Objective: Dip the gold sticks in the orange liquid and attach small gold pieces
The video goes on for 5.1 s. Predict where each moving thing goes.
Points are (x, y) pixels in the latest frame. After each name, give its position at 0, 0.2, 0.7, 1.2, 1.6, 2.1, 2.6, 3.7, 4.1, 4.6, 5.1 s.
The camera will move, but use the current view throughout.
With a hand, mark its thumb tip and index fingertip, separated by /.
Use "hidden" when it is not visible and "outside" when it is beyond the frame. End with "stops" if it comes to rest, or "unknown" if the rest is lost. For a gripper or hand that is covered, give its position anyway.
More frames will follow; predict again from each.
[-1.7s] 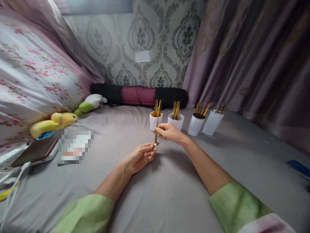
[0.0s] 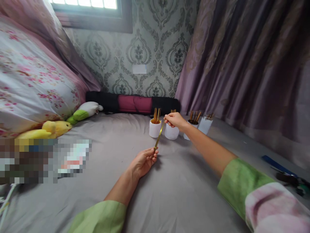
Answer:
gold stick: (160, 134) (159, 134) (161, 127) (166, 111) (166, 108) (161, 114) (159, 118) hidden hidden hidden hidden
tall white jar of sticks with silver rim: (205, 125) (205, 125) (205, 125) (205, 125) (205, 125) (205, 125) (205, 125) (205, 125) (205, 125) (205, 125) (209, 111)
left hand: (156, 150)/(157, 148) (155, 150)/(157, 148) (153, 148)/(155, 147) (152, 148)/(154, 147) (152, 148)/(154, 147) (151, 147)/(153, 146) (150, 146)/(153, 145) (191, 153)/(192, 152) (197, 152)/(198, 151) (190, 149)/(193, 147) (190, 149)/(193, 147)
right hand: (164, 116)/(164, 119) (164, 116)/(164, 119) (167, 108)/(167, 112) (173, 94)/(172, 99) (173, 93)/(171, 97) (165, 101)/(164, 104) (160, 106)/(158, 110) (186, 114)/(184, 117) (210, 122)/(206, 123) (209, 119)/(206, 117) (208, 120)/(206, 119)

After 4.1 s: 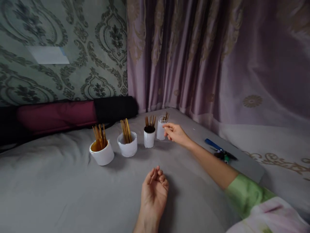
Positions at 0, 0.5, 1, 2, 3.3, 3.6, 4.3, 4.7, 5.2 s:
tall white jar of sticks with silver rim: (162, 129) (162, 129) (161, 128) (161, 119) (153, 112) stops
left hand: (156, 170)/(157, 169) (149, 169)/(152, 166) (148, 169)/(152, 166) (145, 168)/(148, 165) (144, 164)/(147, 162) stops
right hand: (165, 128)/(162, 128) (164, 123)/(162, 119) (164, 122)/(162, 121) (163, 111)/(163, 113) (153, 103)/(153, 105) (151, 103)/(151, 106) (152, 104)/(152, 105) (153, 103)/(152, 104) (157, 110)/(155, 110)

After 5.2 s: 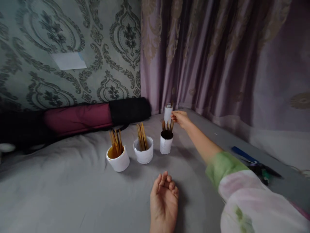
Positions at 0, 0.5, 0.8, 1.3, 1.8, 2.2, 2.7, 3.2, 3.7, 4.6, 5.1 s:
white cup of sticks with black interior: (166, 143) (166, 143) (166, 143) (166, 143) (166, 143) (166, 143) (166, 143) (166, 143) (166, 142) (167, 139) (171, 134)
right hand: (173, 113)/(171, 113) (178, 125)/(176, 125) (179, 130)/(178, 131) (179, 131)/(177, 132) (178, 132)/(174, 132) (176, 132)/(172, 134) (173, 136)/(169, 135) (171, 138)/(170, 141) (170, 138)/(169, 140) (171, 132)/(170, 134) (174, 127)/(173, 129)

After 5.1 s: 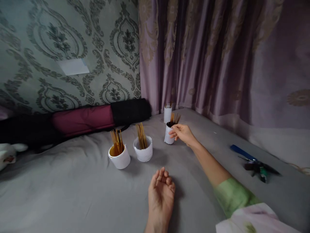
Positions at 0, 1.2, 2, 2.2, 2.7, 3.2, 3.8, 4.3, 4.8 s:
white cup of sticks with black interior: (170, 133) (175, 122) (172, 120) stops
right hand: (172, 126)/(171, 128) (175, 116)/(173, 117) (172, 115)/(170, 115) (172, 114)/(169, 114) (172, 114)/(170, 115) (171, 115)/(168, 117) (170, 115)/(169, 117) (170, 114)/(169, 113) (161, 124)/(160, 124)

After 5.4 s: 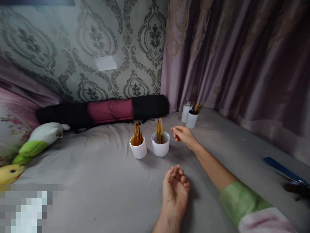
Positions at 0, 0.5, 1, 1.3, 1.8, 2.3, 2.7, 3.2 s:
wide white tub of gold sticks: (161, 145) (161, 145) (161, 145) (161, 145) (160, 145) (160, 145) (162, 143) (174, 136)
right hand: (173, 129)/(171, 130) (171, 132)/(167, 133) (168, 135)/(164, 137) (167, 137)/(167, 142) (167, 138)/(168, 142) (166, 139)/(167, 143) (167, 138)/(166, 142) (176, 131)/(176, 135)

